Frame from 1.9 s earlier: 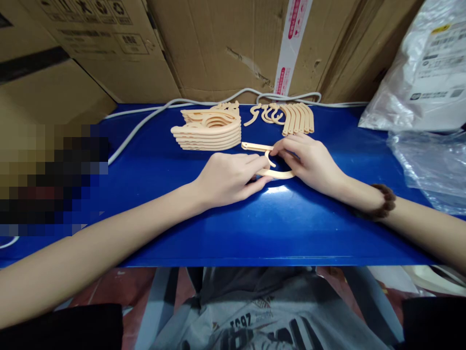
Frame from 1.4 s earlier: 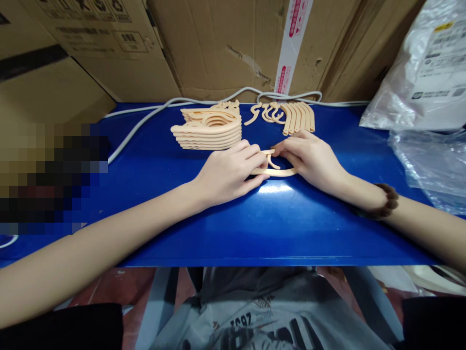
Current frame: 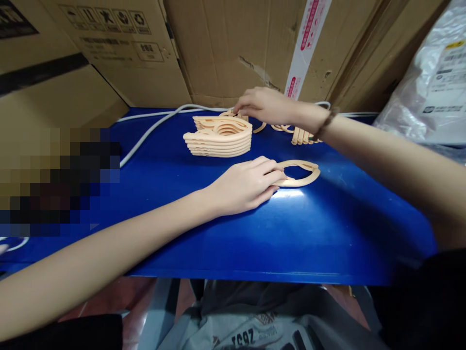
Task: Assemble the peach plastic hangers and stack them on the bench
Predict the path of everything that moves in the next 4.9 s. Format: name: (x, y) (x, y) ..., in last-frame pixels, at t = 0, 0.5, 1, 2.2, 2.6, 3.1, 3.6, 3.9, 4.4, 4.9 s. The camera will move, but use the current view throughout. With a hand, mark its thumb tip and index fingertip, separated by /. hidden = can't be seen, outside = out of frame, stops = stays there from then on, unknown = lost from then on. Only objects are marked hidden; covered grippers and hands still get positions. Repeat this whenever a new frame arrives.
small peach hook piece: hidden hidden hidden (267, 119) (272, 117) (304, 138) (265, 153) (248, 140) (265, 160) (264, 159)
bunch of small peach hooks: (234, 113) (232, 115) hidden (260, 121) (264, 123) stops
left hand: (279, 185)/(285, 181) (279, 185)/(283, 181) (278, 185)/(284, 181) (277, 186)/(283, 181) (278, 186)/(284, 181) (280, 183)/(282, 173) (275, 152)/(284, 154) (249, 132)/(268, 148) (272, 162)/(260, 171) (269, 162)/(259, 172)
right hand: (241, 111)/(232, 114) (235, 123)/(226, 123) unknown

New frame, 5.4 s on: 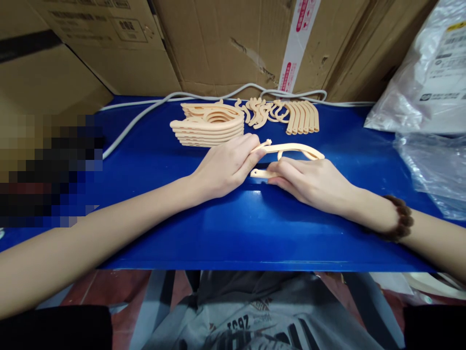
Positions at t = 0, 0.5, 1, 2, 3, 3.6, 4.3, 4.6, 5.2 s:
peach folding hanger body: (285, 157) (287, 155) (289, 153) (289, 148) (287, 149) (287, 149) (287, 150) (290, 148) (292, 144)
small peach hook piece: (260, 147) (258, 144) (258, 145) (257, 157) (256, 166) stops
left hand: (265, 150)/(256, 161) (265, 147)/(255, 158) (264, 149)/(260, 156) (255, 157)/(246, 168) (267, 174)/(249, 168) (266, 174)/(247, 167) (265, 173)/(247, 169) (265, 171)/(248, 171) (263, 160)/(250, 177)
right hand: (271, 178)/(270, 174) (270, 180)/(277, 179) (272, 174)/(281, 174) (273, 167)/(273, 166) (273, 170)/(276, 171) (273, 169)/(280, 174) (273, 169)/(282, 174) (274, 169)/(281, 171) (273, 172)/(279, 168)

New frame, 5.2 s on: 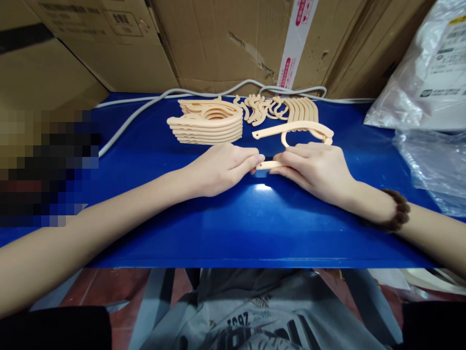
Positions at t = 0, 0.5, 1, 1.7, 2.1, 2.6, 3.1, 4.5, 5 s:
peach folding hanger body: (291, 141) (289, 143) (287, 147) (287, 148) (285, 151) (285, 150) (286, 148) stops
left hand: (261, 157)/(249, 175) (264, 170)/(248, 170) (258, 169)/(247, 156) (262, 169)/(250, 156) (265, 168)/(248, 161) (262, 169)/(249, 160) (263, 168)/(246, 164) (262, 169)/(249, 161) (264, 165)/(248, 164)

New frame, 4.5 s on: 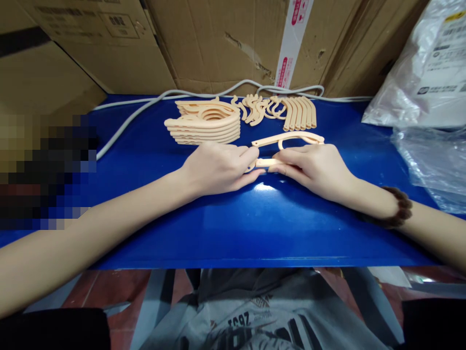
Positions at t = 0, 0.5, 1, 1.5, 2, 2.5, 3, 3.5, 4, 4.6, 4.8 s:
peach folding hanger body: (285, 146) (286, 145) (284, 147) (286, 143) (286, 150) (284, 156) (280, 163) (290, 159) (283, 165) stops
small peach hook piece: (251, 165) (251, 163) (251, 162) (250, 157) (253, 177) (247, 184) (252, 184) (250, 188) (256, 184) (252, 196) (256, 192)
left hand: (260, 168)/(247, 161) (262, 165)/(246, 164) (260, 163)/(254, 157) (260, 159)/(253, 154) (261, 180)/(261, 172) (256, 167)/(262, 162) (258, 171)/(264, 172) (263, 164)/(258, 167) (270, 175)/(271, 170) (275, 186)/(274, 176) (278, 204)/(275, 180)
right hand: (271, 165)/(277, 169) (271, 164)/(279, 169) (270, 165)/(270, 155) (292, 131)/(288, 138) (289, 132)/(283, 143) (284, 141)/(282, 148) (286, 145)/(278, 143) (295, 146)/(280, 137) (292, 148)/(279, 145) stops

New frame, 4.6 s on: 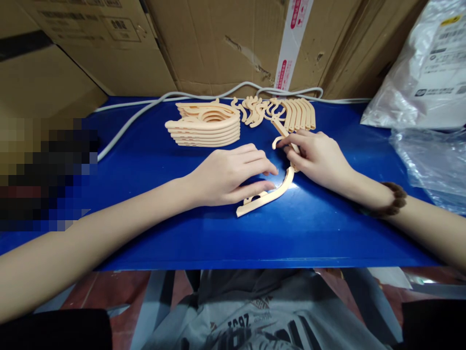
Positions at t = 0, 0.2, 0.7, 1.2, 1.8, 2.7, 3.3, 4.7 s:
peach folding hanger body: (282, 168) (282, 168) (281, 164) (280, 159) (273, 165) (264, 189) (265, 189) (257, 173)
small peach hook piece: (251, 197) (255, 194) hidden hidden (261, 161) (259, 169) (265, 168) (267, 158)
left hand: (274, 187)/(273, 177) (277, 205)/(274, 181) (267, 186)/(268, 187) (267, 175)/(266, 174) (260, 165)/(259, 164) (259, 174)/(255, 167) (268, 175)/(265, 164) (251, 163)/(255, 161)
right hand: (288, 150)/(277, 148) (287, 150)/(277, 148) (287, 149)/(275, 147) (283, 150)/(279, 152) (273, 166)/(274, 168) (282, 159)/(271, 159) (224, 112)/(211, 110) (282, 93)/(277, 70)

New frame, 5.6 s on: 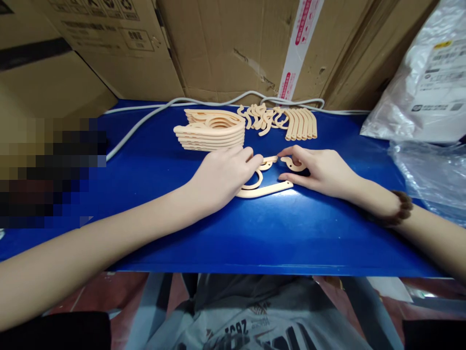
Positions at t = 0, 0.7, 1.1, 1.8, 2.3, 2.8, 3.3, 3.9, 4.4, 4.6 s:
peach folding hanger body: (258, 180) (267, 184) (268, 173) (267, 171) (267, 171) stops
small peach hook piece: (266, 163) (259, 153) (259, 151) (259, 149) (260, 149) stops
left hand: (247, 166)/(254, 166) (275, 196)/(271, 188) (275, 182)/(268, 184) (274, 177)/(266, 181) (274, 178)/(266, 181) (274, 180)/(276, 177) (274, 180)/(275, 176) (274, 181)/(274, 180) stops
right hand: (280, 175)/(280, 160) (292, 161)/(285, 165) (290, 160)/(288, 167) (285, 171)/(295, 176) (284, 171)/(285, 167) (287, 173)/(285, 169) (284, 172)/(282, 166) (286, 176)/(289, 176) (285, 174)/(288, 172) (284, 177)/(291, 174)

